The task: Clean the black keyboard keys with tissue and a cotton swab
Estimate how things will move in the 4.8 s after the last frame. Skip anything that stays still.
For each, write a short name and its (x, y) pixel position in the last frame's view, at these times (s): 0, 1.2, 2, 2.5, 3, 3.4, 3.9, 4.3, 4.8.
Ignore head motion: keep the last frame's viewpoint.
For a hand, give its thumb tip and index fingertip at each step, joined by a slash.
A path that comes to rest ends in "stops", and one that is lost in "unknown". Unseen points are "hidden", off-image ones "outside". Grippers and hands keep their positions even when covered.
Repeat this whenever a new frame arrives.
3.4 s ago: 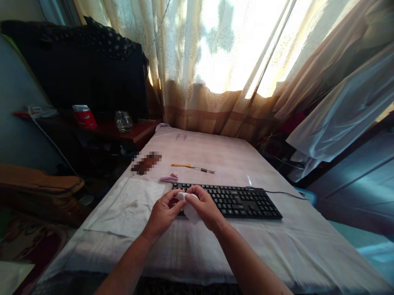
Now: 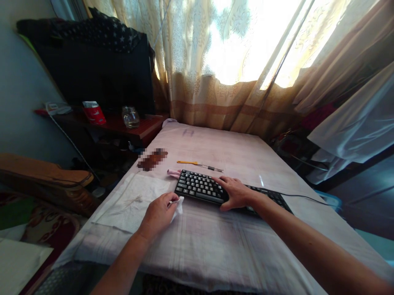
black keyboard: (230, 195) (236, 203) (234, 198) (240, 194) (238, 189) (237, 188) stops
white tissue: (179, 206) (214, 218) (281, 214) (293, 204) (290, 177) (250, 186) (223, 182) (193, 178) (180, 177)
left hand: (174, 203)/(178, 203) (177, 204)/(179, 198) (175, 202)/(181, 189) (178, 192)/(181, 181) (178, 179)/(180, 174) (177, 176)/(179, 172) (178, 177)/(180, 171) (178, 178)/(182, 171) (179, 179)/(183, 174)
right hand: (222, 210)/(212, 178) (222, 210)/(216, 196) (291, 207)/(291, 205) (303, 194)/(301, 193) (298, 169)/(298, 170) (259, 181)/(253, 173) (227, 183)/(221, 175) (195, 178)/(191, 177) (181, 178)/(179, 177)

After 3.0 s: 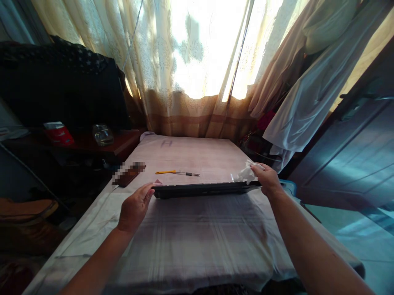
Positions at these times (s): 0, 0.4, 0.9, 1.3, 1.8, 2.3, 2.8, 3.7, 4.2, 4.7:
black keyboard: (207, 189) (206, 189) (204, 188) (203, 187) (203, 189) (205, 189) (205, 187) (206, 189) (211, 199) (208, 207)
white tissue: (247, 172) (217, 185) (195, 185) (168, 187) (155, 189) (198, 186) (206, 185) (257, 187) (272, 197) (267, 205)
left hand: (153, 191)/(155, 186) (153, 188)/(156, 184) (153, 189)/(157, 182) (154, 190)/(158, 182) (154, 190)/(159, 185) (154, 191)/(158, 180) (183, 187)/(186, 182) (184, 191)/(184, 183) (183, 213)/(186, 202) (182, 226)/(185, 213)
right hand: (250, 164)/(252, 165) (222, 179)/(218, 173) (199, 186)/(193, 180) (169, 187)/(166, 187) (156, 189)/(154, 189) (200, 186)/(193, 183) (211, 185)/(203, 182) (265, 186)/(254, 178) (273, 193)/(267, 189) (264, 201)/(259, 198)

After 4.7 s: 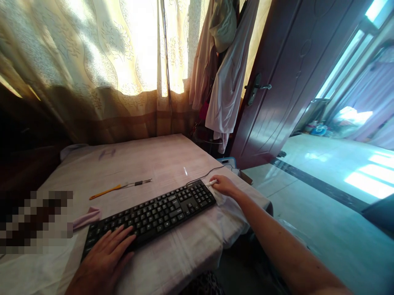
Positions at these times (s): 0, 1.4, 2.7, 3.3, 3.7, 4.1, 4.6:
white tissue: (215, 188) (220, 202) (157, 195) (145, 201) (142, 207) (146, 203) (145, 202)
left hand: (131, 255)/(135, 235) (115, 248)/(109, 220) (143, 198)/(143, 203) (139, 191)/(141, 196) (131, 196)/(133, 196) (142, 195)/(150, 188) (123, 217)/(121, 218)
right hand: (212, 184)/(209, 184) (218, 194)/(212, 195) (162, 177)/(169, 187) (154, 194)/(159, 193) (155, 184)/(157, 185) (152, 171)/(156, 173) (171, 191)/(174, 190)

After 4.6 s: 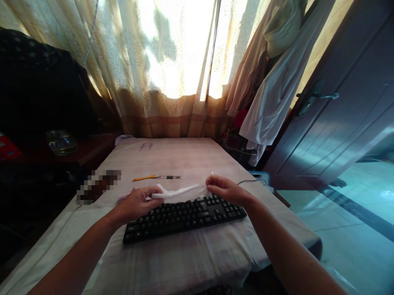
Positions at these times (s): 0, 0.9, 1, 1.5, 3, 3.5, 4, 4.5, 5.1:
white tissue: (182, 194) (187, 220) (187, 220) (186, 220) (165, 227) (170, 218) (169, 213) (179, 219) (185, 216)
left hand: (165, 201)/(161, 202) (168, 229)/(174, 223) (171, 232)/(177, 224) (170, 238)/(175, 223) (158, 218)/(161, 210) (170, 210)/(162, 213) (170, 206)/(170, 202) (168, 217)/(173, 212) (188, 209)/(186, 209)
right hand: (206, 190)/(208, 190) (198, 209)/(196, 206) (198, 208)/(197, 208) (196, 212)/(195, 208) (173, 222)/(175, 222) (177, 223)/(176, 214) (178, 212)/(177, 202) (190, 208)/(185, 202) (188, 207)/(191, 197)

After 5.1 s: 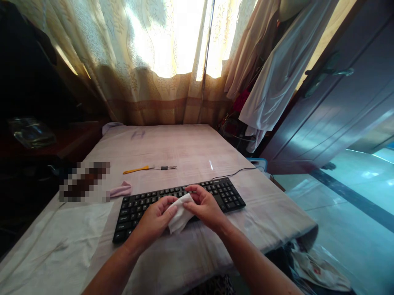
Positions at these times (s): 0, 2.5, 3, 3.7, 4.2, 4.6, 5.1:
black keyboard: (183, 207) (183, 207) (183, 207) (164, 188) (170, 188) (166, 187) (166, 187)
white tissue: (180, 212) (229, 180) (226, 179) (212, 169) (220, 175) stops
right hand: (183, 203)/(186, 190) (230, 180)/(227, 181) (227, 179)/(225, 179) (211, 167)/(212, 169) (219, 173)/(221, 174) unknown

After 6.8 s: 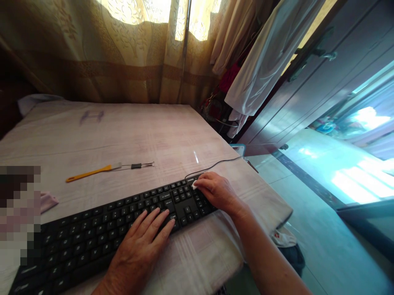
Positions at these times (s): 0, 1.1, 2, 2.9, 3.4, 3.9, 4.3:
white tissue: (195, 185) (193, 187) (204, 181) (211, 185) (177, 192) (182, 193) (184, 196)
right hand: (199, 185)/(193, 186) (197, 188)/(191, 189) (209, 181)/(203, 181) (215, 185)/(208, 184) (182, 192)/(176, 192) (187, 193)/(181, 192) (189, 195)/(184, 196)

